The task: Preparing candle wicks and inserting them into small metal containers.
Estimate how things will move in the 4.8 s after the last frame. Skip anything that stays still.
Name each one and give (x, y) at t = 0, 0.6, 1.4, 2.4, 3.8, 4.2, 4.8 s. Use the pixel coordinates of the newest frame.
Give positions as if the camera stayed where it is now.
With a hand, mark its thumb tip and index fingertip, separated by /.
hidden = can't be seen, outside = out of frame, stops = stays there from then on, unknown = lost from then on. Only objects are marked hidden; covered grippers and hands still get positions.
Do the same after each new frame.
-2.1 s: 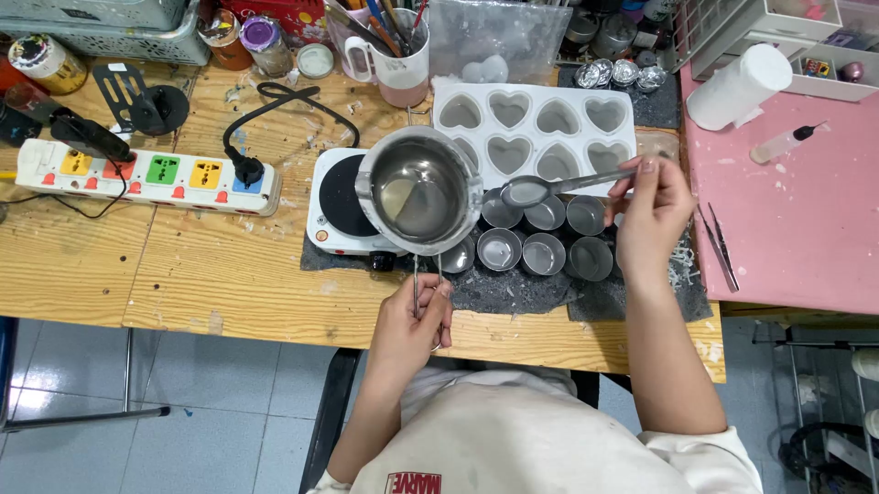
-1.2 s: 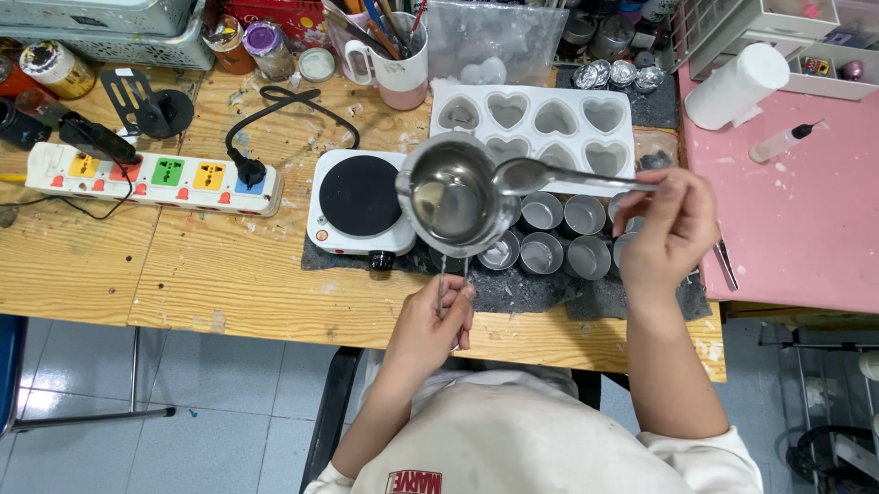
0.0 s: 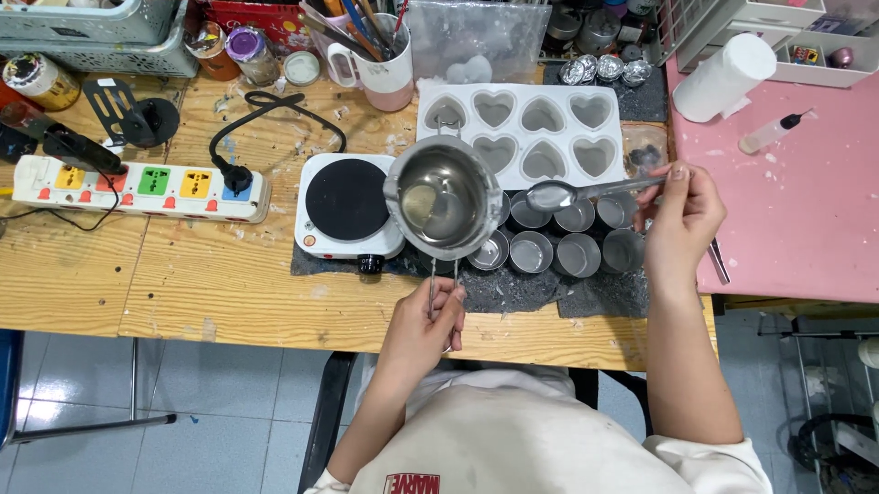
steel melting pot with wire handle: (442, 196) (433, 197) (460, 209) (368, 203) (394, 206) (337, 202) (358, 200)
metal spoon: (593, 189) (585, 189) (501, 226) (528, 233) (469, 204) (493, 182) (493, 195)
left hand: (461, 294)/(463, 297) (454, 296)/(456, 297) (466, 311)/(465, 316) (396, 303)/(401, 303) (414, 309)/(417, 306) (377, 303)/(381, 300) (391, 302)/(397, 300)
right hand: (680, 166)/(655, 177) (650, 189)/(632, 197) (569, 201)/(550, 207) (584, 230)/(569, 237) (543, 168)/(523, 178) (553, 167)/(535, 173) (559, 186)/(545, 190)

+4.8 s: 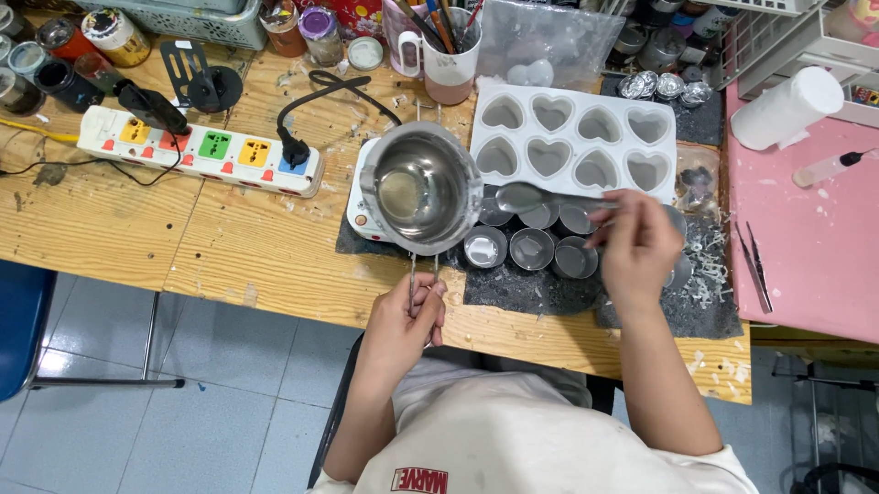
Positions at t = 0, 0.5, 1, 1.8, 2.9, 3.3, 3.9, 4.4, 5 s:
steel melting pot with wire handle: (420, 188) (528, 197) (597, 207) (542, 190) (421, 165) (487, 174) (528, 168) (499, 166) (416, 171)
metal spoon: (554, 199) (568, 194) (631, 234) (721, 232) (471, 183) (539, 192) (569, 212) (555, 196) (463, 179)
left hand: (441, 292)/(445, 291) (521, 299)/(516, 303) (578, 306)/(569, 308) (538, 290)/(536, 294) (427, 274)/(429, 276) (454, 271)/(441, 267) (444, 254)/(445, 256) (462, 260)/(447, 257) (406, 260)/(413, 269)
right hand: (625, 197)/(608, 199) (625, 217)/(614, 215) (736, 226)/(706, 230) (781, 261)/(763, 265) (519, 221)/(506, 206) (582, 218)/(570, 210) (601, 242)/(596, 235) (619, 235)/(604, 223) (510, 231)/(490, 205)

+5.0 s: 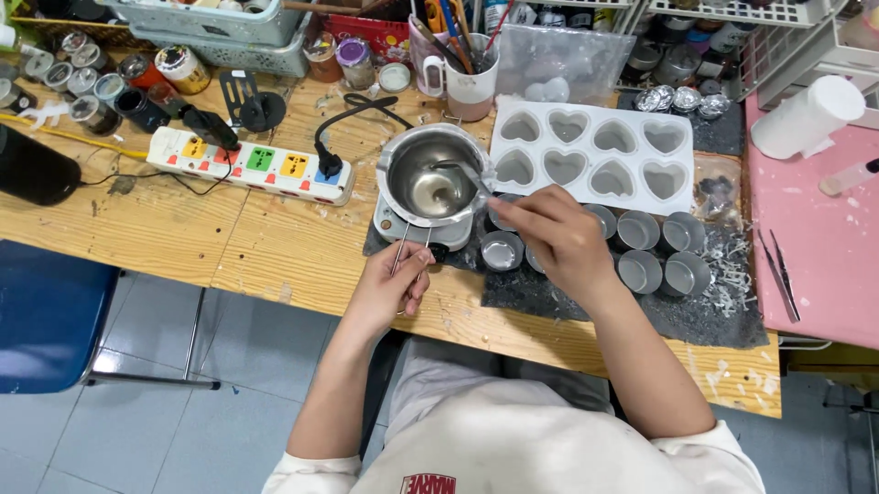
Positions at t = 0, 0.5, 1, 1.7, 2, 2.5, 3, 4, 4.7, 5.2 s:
metal spoon: (475, 180) (450, 197) stops
short candle wick with metal tab: hidden hidden hidden hidden hidden (747, 291) (743, 285) (652, 245) (641, 233) (637, 223)
left hand: (423, 256)/(430, 264) (415, 248)/(429, 259) (396, 252)/(389, 229) (659, 297)/(670, 272) (708, 311)/(718, 295) (712, 295)/(734, 280) (748, 295)/(753, 275) (639, 236)/(638, 241) (631, 227)/(633, 231) (627, 218)/(631, 219)
right hand: (516, 225)/(495, 198) (479, 227)/(458, 205) (506, 267)/(532, 209) (755, 292)/(782, 284) (737, 311)/(749, 289) (751, 301)/(762, 292) (753, 289)/(756, 284) (672, 256)/(675, 245) (653, 236)/(659, 224) (648, 226)/(652, 216)

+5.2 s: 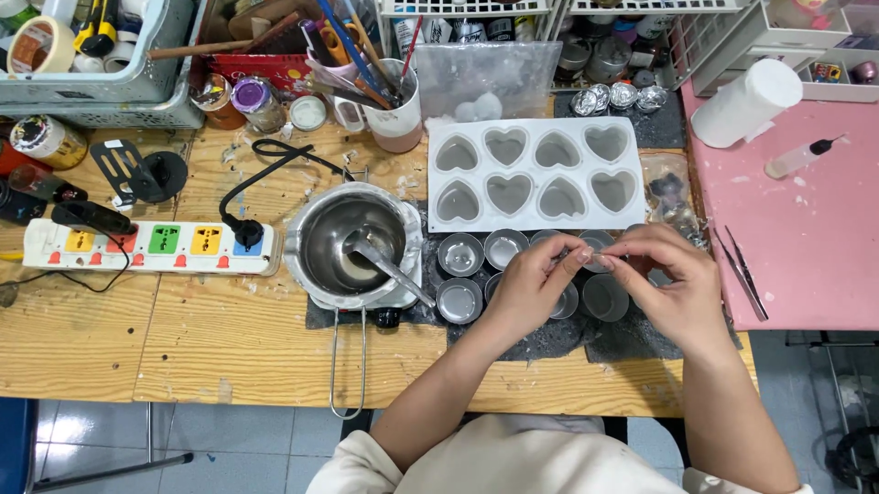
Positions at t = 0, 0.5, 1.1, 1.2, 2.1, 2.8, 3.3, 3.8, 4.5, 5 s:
short candle wick with metal tab: (595, 258) (579, 197) (555, 196) stops
short candle wick with metal tab: hidden hidden hidden hidden hidden (549, 241) (567, 243) (588, 236) (582, 238) (595, 244)
left hand: (584, 257)/(587, 252) (596, 268)/(579, 277) (584, 254)/(563, 271) (584, 254)/(563, 271) (567, 237)/(558, 271) (536, 218)/(567, 215) (557, 239)/(555, 226) (578, 248)/(583, 227) (577, 249)/(576, 231) (586, 258)/(586, 240)
right hand: (607, 263)/(610, 252) (591, 198)/(595, 186) (563, 199)/(561, 189) (563, 198)/(561, 189) (566, 198)/(563, 189) (560, 256)/(564, 236) (575, 252)/(574, 239) (602, 241)/(600, 232) (697, 228)/(703, 214) (607, 250)/(605, 237)

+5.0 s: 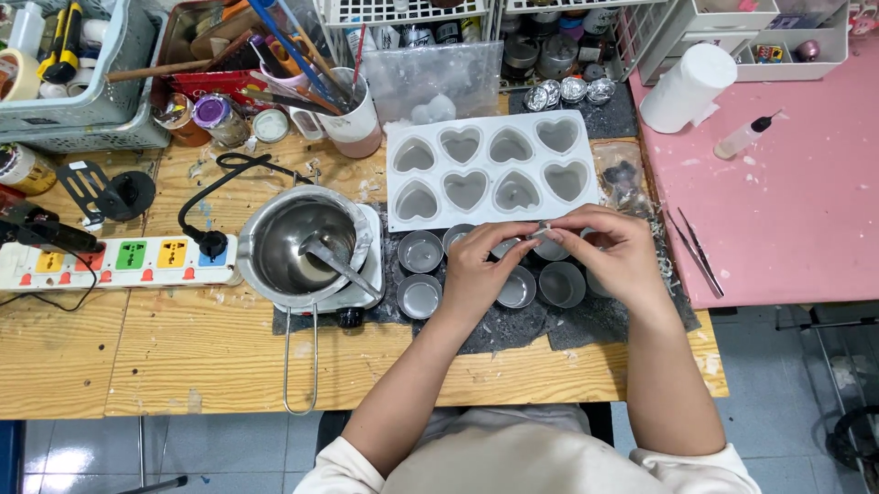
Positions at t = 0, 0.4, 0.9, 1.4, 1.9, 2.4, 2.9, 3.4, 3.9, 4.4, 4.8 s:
short candle wick with metal tab: (541, 231) (535, 227) (478, 196) (462, 190) stops
left hand: (533, 244)/(531, 227) (531, 245)/(525, 222) (488, 238)/(474, 226) (493, 244)/(460, 223) (493, 245)/(459, 222) (498, 241)/(466, 216) (555, 258)/(552, 233) (628, 250)/(630, 234) (629, 224)/(623, 230) (637, 235)/(630, 232) (636, 235)/(626, 233)
right hand: (556, 237)/(553, 224) (554, 234)/(551, 222) (483, 192)/(484, 183) (468, 192)/(466, 183) (464, 194)/(464, 183) (482, 177)/(483, 166) (648, 202)/(652, 192) (640, 249)/(647, 236) (639, 255)/(649, 237) (640, 263)/(652, 235) (643, 266)/(657, 244)

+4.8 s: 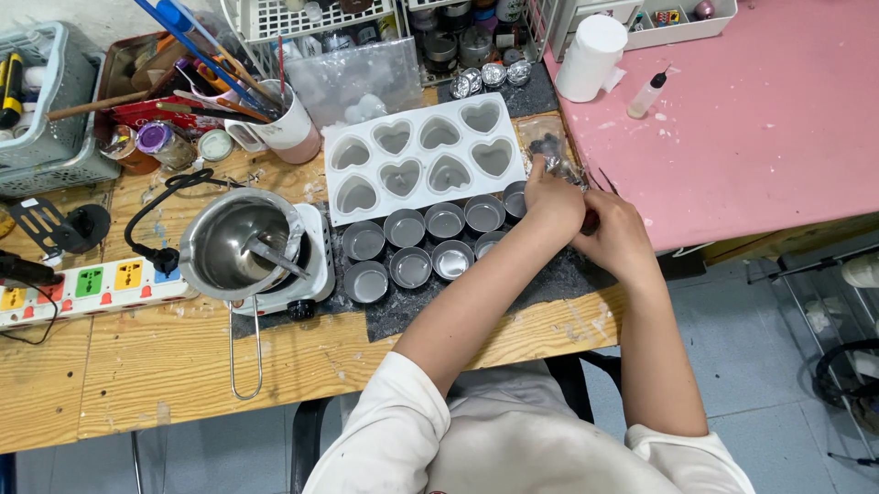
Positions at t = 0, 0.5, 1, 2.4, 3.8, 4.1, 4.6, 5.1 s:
short candle wick with metal tab: hidden (594, 220) (568, 232) (455, 237) (459, 224) (484, 179) (487, 156) (487, 157)
short candle wick with metal tab: hidden hidden hidden (409, 229) (419, 224) (413, 208) (408, 202) (408, 203)
left hand: (567, 206)/(561, 206) (561, 197)/(558, 209) (562, 236)/(557, 232) (445, 231)/(411, 236) (453, 229)/(416, 239) (445, 217)/(412, 217) (429, 213)/(409, 213) (428, 212)/(410, 213)
right hand: (570, 232)/(579, 209) (596, 230)/(605, 223) (583, 235)/(585, 225) (466, 247)/(466, 242) (470, 226)/(467, 218) (503, 179)/(503, 169) (491, 158)/(493, 148) (493, 160)/(494, 152)

